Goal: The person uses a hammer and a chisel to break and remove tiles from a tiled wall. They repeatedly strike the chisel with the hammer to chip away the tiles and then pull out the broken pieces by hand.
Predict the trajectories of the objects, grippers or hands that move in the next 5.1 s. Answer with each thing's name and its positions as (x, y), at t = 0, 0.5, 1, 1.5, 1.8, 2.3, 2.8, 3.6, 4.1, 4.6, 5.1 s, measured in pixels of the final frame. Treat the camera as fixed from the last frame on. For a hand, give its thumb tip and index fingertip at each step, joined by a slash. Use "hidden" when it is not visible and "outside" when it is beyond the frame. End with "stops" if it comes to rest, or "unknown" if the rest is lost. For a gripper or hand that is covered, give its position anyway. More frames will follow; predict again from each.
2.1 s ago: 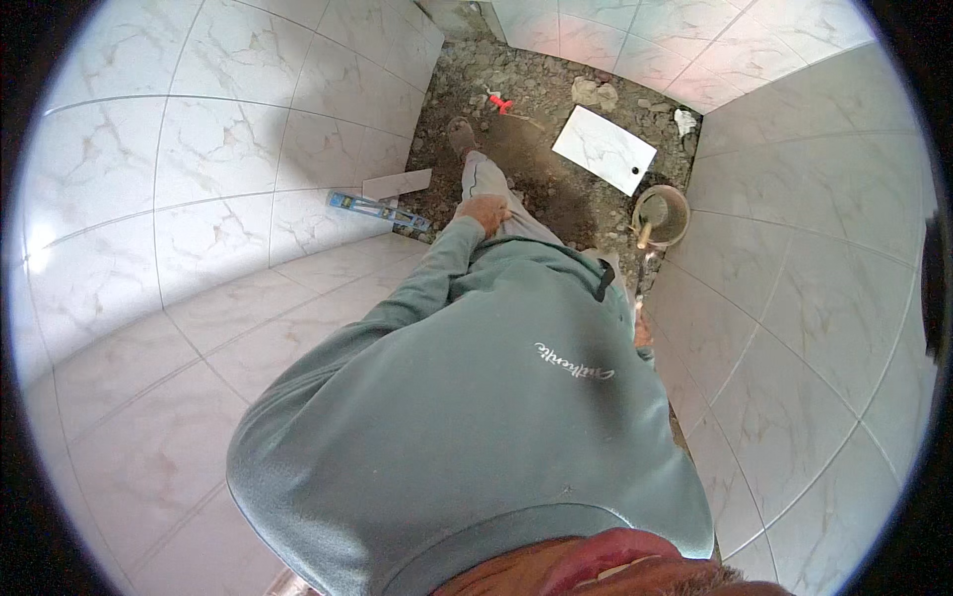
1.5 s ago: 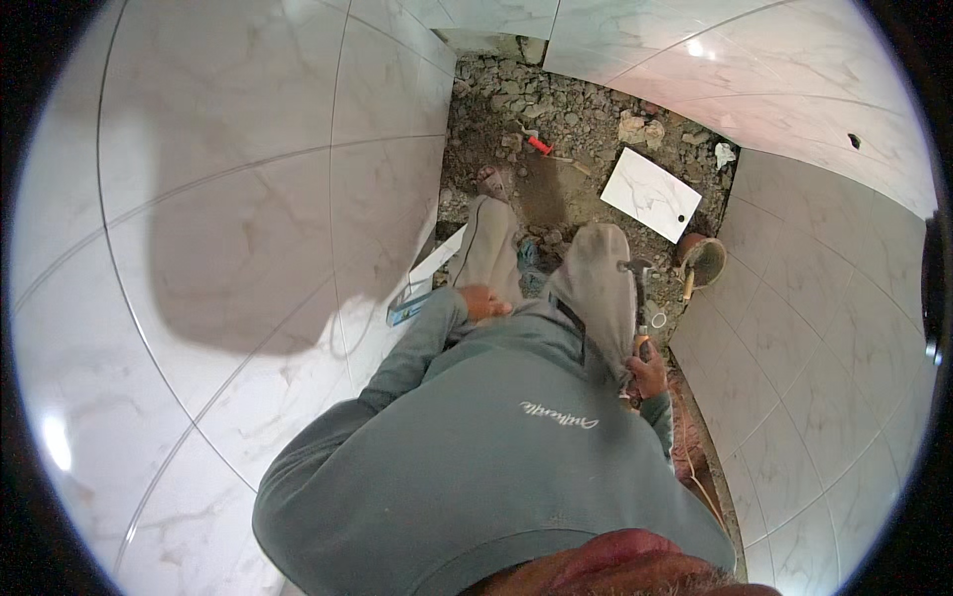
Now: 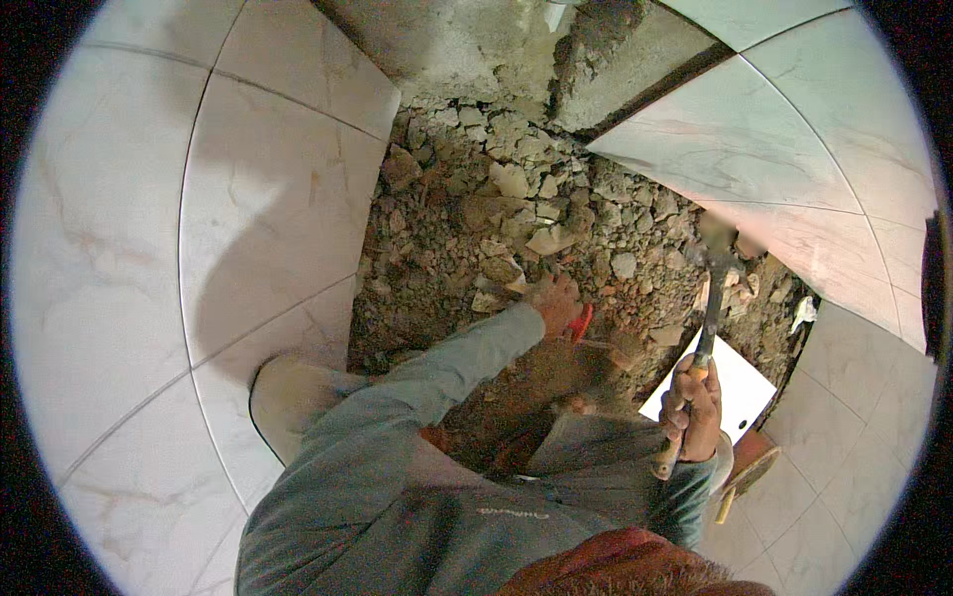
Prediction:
claw hammer: (706, 340) (767, 394) (706, 386) (744, 453) (793, 355) (790, 321) (841, 411) (773, 323) (747, 382) (707, 546) outside
chisel with orange-red grip and hand guard: (566, 311) (655, 217) (689, 144) (738, 108) (761, 95) (735, 62) (738, 64) (745, 76) (682, 166) (696, 69) (715, 47)
left hand: (566, 315)/(570, 304) (691, 240)/(681, 209) (719, 204)/(738, 166) (783, 184)/(776, 131) (800, 164)/(787, 92) (786, 134)/(762, 74) (784, 119)/(759, 59) (788, 133)/(779, 88) (722, 210)/(723, 183) (733, 103)/(709, 64) (746, 67)/(718, 39)
right hand: (691, 375)/(690, 364) (726, 417)/(737, 384) (666, 403)/(668, 390) (704, 460)/(682, 418) (745, 358)/(740, 342) (747, 325)/(732, 339) (800, 394)/(765, 388) (735, 318)/(714, 321) (719, 378)/(692, 381) (686, 569)/(682, 492) unknown

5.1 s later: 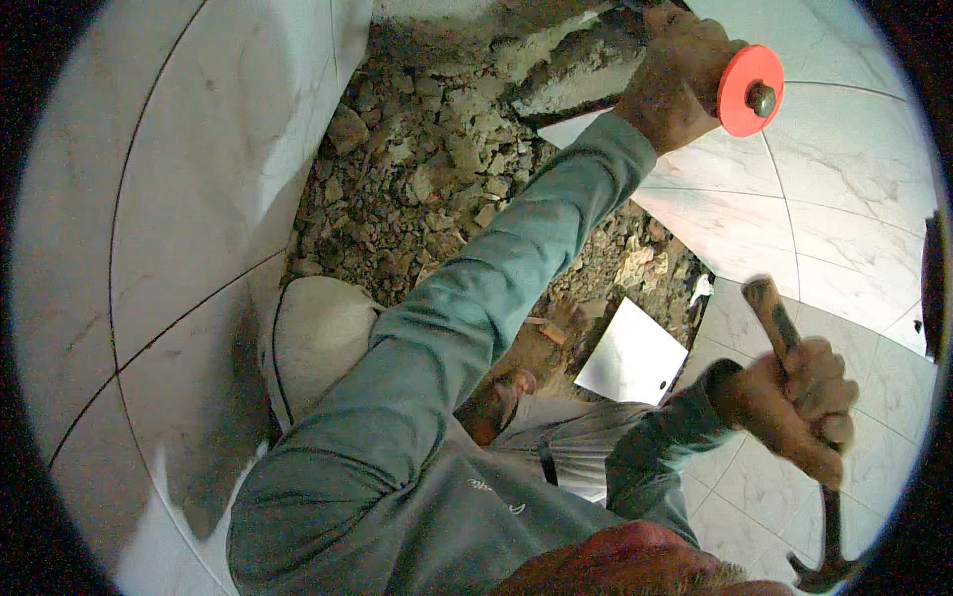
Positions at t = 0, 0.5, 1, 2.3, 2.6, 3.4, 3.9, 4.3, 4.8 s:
claw hammer: (816, 432) (809, 328) (753, 201) (801, 441) (730, 276) (762, 356) (777, 402) (804, 342) (804, 220)
chisel with orange-red grip and hand guard: (712, 72) (716, 73) (697, 66) (656, 106) (632, 116) (707, 159) (695, 94) (705, 68) (697, 64)
left hand: (749, 94)/(740, 74) (752, 103)/(745, 74) (735, 104)/(727, 75) (694, 151)/(684, 114) (684, 148)/(679, 127) (730, 201)/(742, 175) (724, 127)/(724, 104) (736, 105)/(732, 77) (725, 84)/(725, 65)
right hand: (836, 464)/(816, 401) (818, 303)/(784, 288) (726, 224)/(709, 239) (769, 421)/(750, 377) (703, 280)/(704, 282) (746, 352)/(713, 347) (761, 389)/(729, 356) (782, 311)/(749, 289) (783, 236)/(759, 236)

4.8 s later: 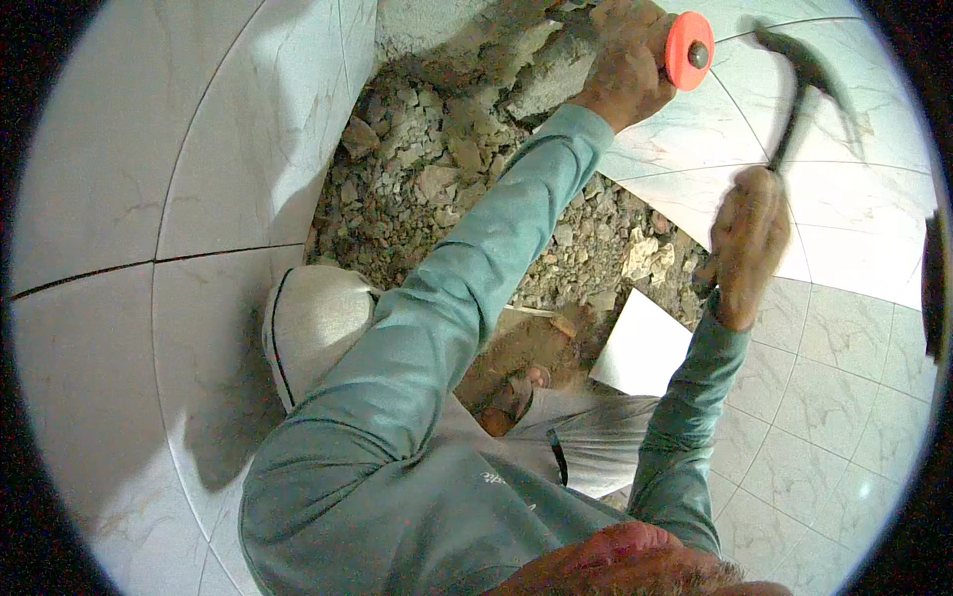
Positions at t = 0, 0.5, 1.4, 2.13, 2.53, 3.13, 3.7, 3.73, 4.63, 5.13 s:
claw hammer: (777, 161) (806, 198) (758, 173) (759, 280) (721, 176) (864, 359) (717, 170) (695, 160) (665, 300) (671, 251)
chisel with orange-red grip and hand guard: (655, 39) (670, 27) (652, 38) (644, 56) (645, 42) (650, 34) (654, 38) (646, 35) (650, 104) (647, 94)
left hand: (685, 53)/(680, 34) (694, 37)/(691, 6) (690, 47)/(678, 29) (679, 83)/(671, 61) (687, 67)/(684, 45) (696, 61)/(693, 27) (701, 60)/(702, 38) (695, 67)/(695, 42) (685, 148)/(689, 120) (676, 135)/(681, 106)
right hand: (759, 179)/(738, 186) (777, 197)/(750, 187) (742, 190)/(719, 210) (749, 292)/(713, 277) (698, 197)/(685, 205) (859, 336)/(818, 290) (732, 214)/(711, 209) (714, 203)/(696, 208) (652, 299)/(628, 300) (656, 268)/(630, 263)

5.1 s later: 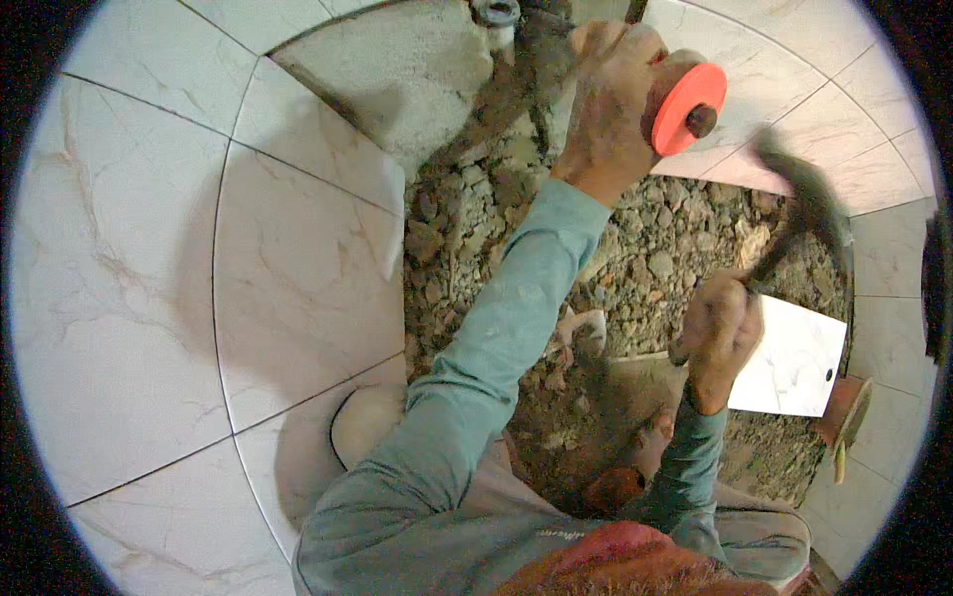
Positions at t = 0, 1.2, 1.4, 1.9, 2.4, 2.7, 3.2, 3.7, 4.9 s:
claw hammer: (759, 271) (734, 295) (712, 295) (695, 303) (652, 300) (634, 296) (650, 299) (659, 289) (629, 281)
chisel with orange-red grip and hand guard: (643, 83) (527, 93) (390, 143) (395, 122) (388, 99) (358, 96) (468, 117) (444, 123) (433, 127)
left hand: (705, 116)/(689, 74) (506, 79)/(539, 59) (441, 100)/(413, 95) (457, 83)/(434, 87) (414, 57)/(405, 50) (363, 65)/(359, 54) (518, 99)/(506, 85) (488, 99)/(473, 88) (445, 95)/(451, 82)
right hand: (744, 302)/(716, 300) (711, 296)/(699, 311) (691, 298)/(679, 314) (674, 306)/(665, 321) (628, 308)/(618, 310) (614, 307)/(605, 310) (628, 309)/(617, 313) (635, 296)/(626, 313) (611, 288)/(606, 298)

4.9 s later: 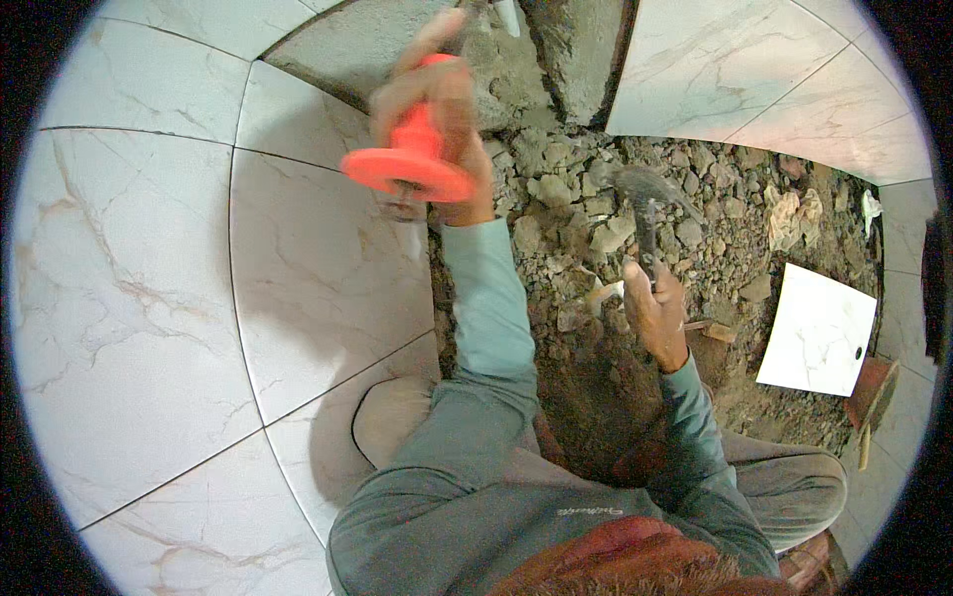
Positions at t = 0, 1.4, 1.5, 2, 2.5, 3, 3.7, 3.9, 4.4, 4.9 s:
claw hammer: (648, 256) hidden hidden (673, 282) stops
chisel with orange-red grip and hand guard: (426, 116) (484, 105) (447, 107) (444, 91) (421, 93) (372, 99) (426, 88) (374, 92) (350, 92) (363, 82)
left hand: (432, 82)/(440, 67) (487, 89)/(478, 29) (412, 83)/(376, 22) (455, 146)/(393, 145) (398, 102)/(379, 128) (319, 115)/(333, 119) (371, 122)/(372, 126) (262, 119)/(328, 119) (254, 102)/(321, 104) (270, 99)/(325, 102)
right hand: (630, 263)/(627, 273) (515, 98)/(471, 124) (462, 111)/(437, 131) (437, 104)/(413, 124) (407, 106)/(397, 112) (355, 140)/(349, 122) (408, 112)/(398, 100) (360, 98)/(363, 110) (371, 95)/(377, 98) (562, 40)/(558, 59)

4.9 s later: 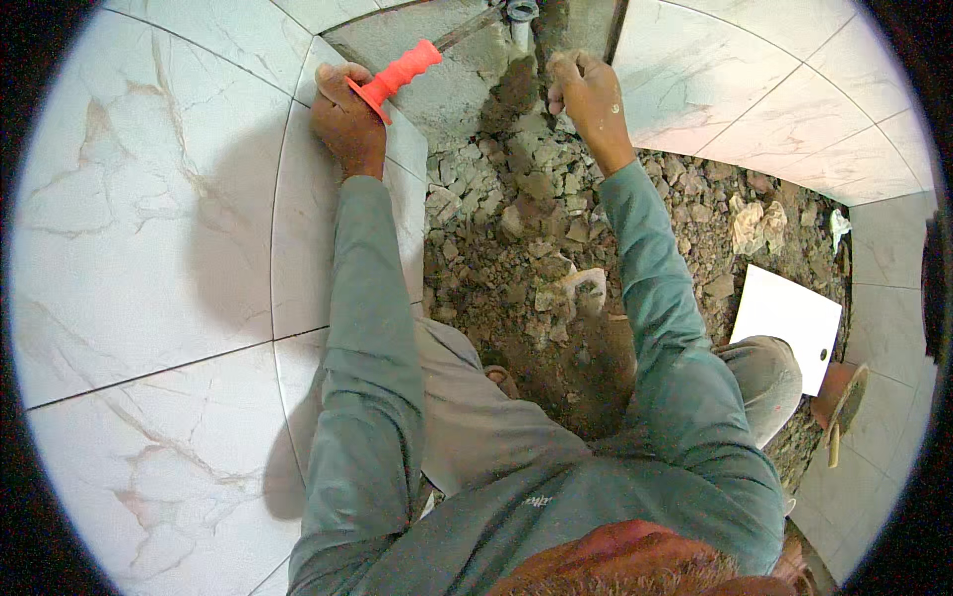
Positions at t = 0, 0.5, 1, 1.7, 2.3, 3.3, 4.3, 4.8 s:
claw hammer: (640, 272) (640, 272) (640, 272) (636, 257) (740, 228) (789, 243) (803, 370) (803, 312)
chisel with orange-red grip and hand guard: (402, 72) (520, 116) (600, 169) (598, 97) (572, 69) (565, 71) (569, 84) (577, 73)
left hand: (328, 69)/(367, 83) (484, 145)/(483, 129) (616, 189)/(626, 150) (637, 112)/(620, 82) (608, 79)/(592, 66) (600, 76)/(574, 60) (606, 94)/(583, 77) (609, 84)/(586, 65)
right hand: (557, 59)/(553, 74) (528, 124)/(522, 104) (661, 149)/(635, 146) (637, 279)/(650, 264) (725, 244)/(713, 230) (737, 219)/(720, 205) (811, 292)/(763, 272) (779, 246)/(744, 242)

